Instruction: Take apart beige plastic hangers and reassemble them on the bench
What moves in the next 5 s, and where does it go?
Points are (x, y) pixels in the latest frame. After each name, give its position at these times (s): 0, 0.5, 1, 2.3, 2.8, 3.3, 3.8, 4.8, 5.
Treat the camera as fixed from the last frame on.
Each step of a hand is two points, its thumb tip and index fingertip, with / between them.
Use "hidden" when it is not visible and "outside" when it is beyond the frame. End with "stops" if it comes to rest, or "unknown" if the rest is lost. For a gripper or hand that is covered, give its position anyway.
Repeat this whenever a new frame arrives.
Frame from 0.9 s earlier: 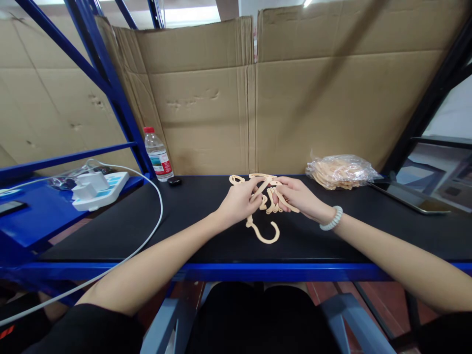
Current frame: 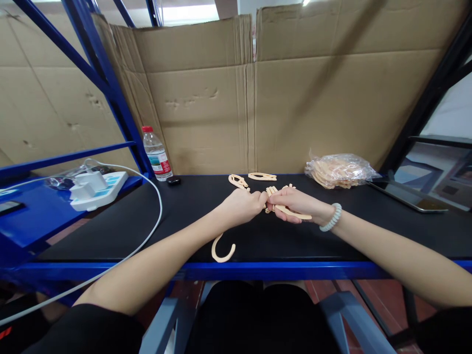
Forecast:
beige hanger end piece with clip: (291, 212) (290, 208) (288, 202) (291, 172) (294, 191) hidden hidden hidden hidden
curved beige hanger arm: (243, 206) (241, 203) (242, 205) (240, 199) (240, 192) (243, 180) (244, 179) (234, 170) (227, 175)
beige hanger hook: (222, 252) (222, 247) (237, 254) (252, 233) (261, 223) (281, 179) (283, 178) (281, 178) (285, 174)
left hand: (256, 202)/(259, 202) (262, 194)/(259, 199) (265, 190)/(264, 201) (252, 174)/(250, 186) (245, 167)/(245, 177) (239, 167)/(235, 166) (260, 186)/(263, 186) (258, 189)/(257, 196) (249, 187)/(246, 185)
right hand: (268, 203)/(271, 212) (267, 195)/(268, 207) (272, 188)/(271, 202) (296, 174)/(298, 173) (289, 185)/(287, 183) (269, 190)/(270, 191) (267, 196)/(267, 193) (271, 188)/(267, 190) (282, 171)/(278, 178)

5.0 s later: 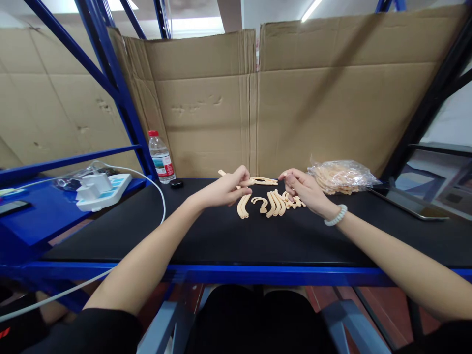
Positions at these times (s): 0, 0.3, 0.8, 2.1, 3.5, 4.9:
curved beige hanger arm: (230, 179) (235, 204) (237, 209) (239, 208) (239, 208) hidden
beige hanger hook: (286, 179) (277, 183) (260, 200) (257, 202) stops
beige folding plastic hanger: (238, 184) (238, 184) (238, 184) (233, 179) (246, 177) (245, 182)
left hand: (251, 191)/(248, 189) (232, 211)/(236, 213) (229, 214)/(242, 213) (219, 179)/(227, 182) (247, 177)/(237, 156) (265, 195)/(264, 189)
right hand: (284, 176)/(279, 183) (273, 192)/(272, 196) (261, 201)/(260, 202) (233, 181)/(240, 180) (269, 198)/(268, 197) (274, 188)/(282, 187)

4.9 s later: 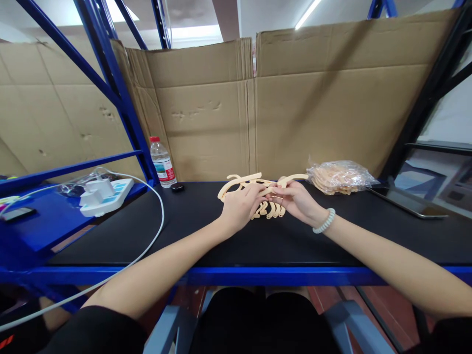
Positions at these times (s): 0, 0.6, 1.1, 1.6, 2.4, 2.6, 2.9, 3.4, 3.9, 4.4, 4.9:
beige folding plastic hanger: (245, 185) (241, 184) (240, 181) (240, 182) (244, 182) (235, 183) (231, 178) (234, 180) (236, 181) (236, 181) (240, 184)
beige hanger end piece with clip: (292, 179) (280, 200) (280, 195) (281, 204) (288, 211) (289, 206) (297, 183) (299, 189) (303, 193) (293, 183) (293, 195)
left hand: (265, 197)/(264, 191) (256, 197)/(256, 196) (259, 195)/(261, 198) (253, 198)/(255, 205) (260, 201)/(260, 207) (256, 200)/(257, 205) (251, 193)/(249, 197) (255, 195)/(250, 200) (255, 197)/(252, 202) (256, 199)/(253, 203) (259, 200)/(255, 205)
right hand: (273, 190)/(281, 189) (269, 201)/(266, 196) (265, 201)/(265, 193) (263, 205)/(264, 206) (264, 201)/(270, 211) (270, 199)/(279, 205) (292, 166)/(300, 182) (292, 172)/(293, 182) (296, 180)/(292, 181) (296, 170)/(293, 170) (294, 202)/(289, 198)

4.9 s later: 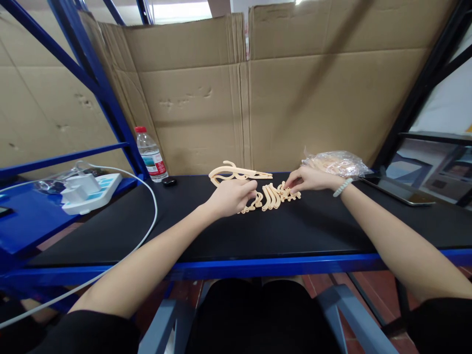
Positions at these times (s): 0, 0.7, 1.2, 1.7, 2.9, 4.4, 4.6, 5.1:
beige folding plastic hanger: (233, 176) (258, 181) (258, 188) (257, 188) (248, 181) (229, 174) (230, 174) (252, 185)
curved beige hanger arm: hidden hidden (267, 224) (279, 213) (282, 180) (264, 201) stops
left hand: (253, 193)/(249, 197) (272, 210)/(278, 205) (255, 185)/(254, 176) (264, 185)/(261, 189) (253, 177)/(248, 183) (228, 167)/(229, 171) (228, 167)/(230, 171) (258, 179)/(257, 182)
right hand: (289, 193)/(284, 190) (262, 183)/(256, 187) (265, 180)/(269, 191) (261, 187)/(267, 197) (263, 198)/(265, 205) (262, 206)/(262, 209) (262, 207)/(260, 208) (261, 187)/(260, 189)

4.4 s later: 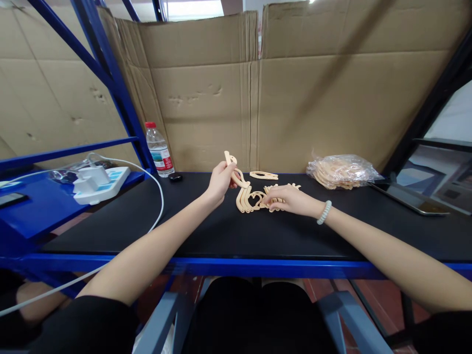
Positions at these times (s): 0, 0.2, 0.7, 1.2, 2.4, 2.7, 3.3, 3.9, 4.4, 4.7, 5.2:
beige folding plastic hanger: (235, 172) (236, 173) (259, 185) (261, 187) (264, 184) (264, 182) (263, 181) (263, 181) (261, 177) (259, 179) (263, 187)
beige hanger hook: hidden hidden hidden hidden hidden hidden hidden hidden hidden (270, 206) (257, 225)
left hand: (235, 165)/(236, 169) (235, 165)/(237, 170) (265, 179)/(263, 181) (267, 181)/(266, 182) (266, 193)/(264, 176) (265, 190)/(262, 178) (265, 187)/(262, 178) (264, 183)/(264, 179) (260, 179)/(261, 175) (260, 179)/(260, 176) (265, 184)/(267, 179)
right hand: (267, 206)/(267, 209) (268, 208)/(265, 208) (268, 186)/(267, 189) (264, 191)/(269, 195) (273, 179)/(274, 182) (273, 178)/(276, 181) (271, 185)/(269, 175) (269, 187)/(266, 180) (270, 193)/(277, 197) (270, 185)/(269, 195) (274, 179)/(272, 182)

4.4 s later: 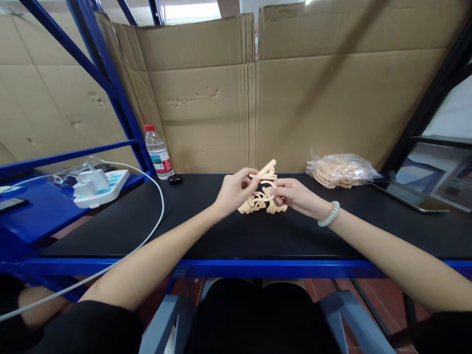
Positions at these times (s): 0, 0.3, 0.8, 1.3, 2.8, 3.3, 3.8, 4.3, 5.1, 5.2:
beige folding plastic hanger: (260, 178) (258, 180) (262, 188) (254, 190) (230, 197) (232, 196) (233, 196) (234, 194) (243, 181) (244, 181)
beige hanger end piece with clip: hidden hidden (272, 184) (279, 196) (286, 194) (295, 175) (297, 172) (296, 188) hidden hidden
beige hanger hook: hidden (269, 206) (257, 225) (242, 230) (211, 227) (213, 230) (214, 231) (222, 234) (273, 197) (273, 197)
left hand: (259, 179)/(259, 176) (258, 180)/(259, 176) (264, 184)/(265, 180) (261, 187)/(266, 178) (252, 183)/(250, 187) (252, 183)/(251, 186) (253, 183)/(251, 188) (251, 180)/(251, 186) (239, 163)/(236, 168) (239, 163)/(236, 168)
right hand: (269, 193)/(276, 197) (268, 185)/(268, 196) (272, 180)/(271, 183) (269, 184)/(265, 190) (277, 186)/(269, 193) (294, 175)/(293, 174) (297, 166)/(297, 167) (304, 187)/(296, 189) (262, 203)/(263, 192) (263, 201)/(264, 195)

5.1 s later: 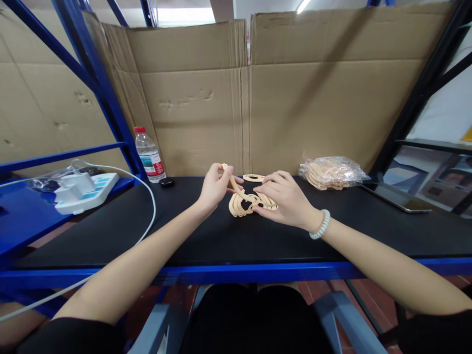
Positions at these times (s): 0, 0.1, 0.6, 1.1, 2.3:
beige folding plastic hanger: (236, 185) (236, 185) (241, 184) (230, 183) (229, 204)
beige hanger hook: (265, 201) (266, 201) (273, 186) (274, 175) (272, 182)
left hand: (232, 167)/(229, 171) (232, 166)/(229, 171) (236, 173)/(241, 173) (255, 193)/(253, 196) (223, 205)/(229, 206)
right hand: (255, 207)/(256, 195) (256, 205)/(257, 199) (265, 190)/(263, 192) (261, 194)/(261, 199) (272, 175)/(269, 188)

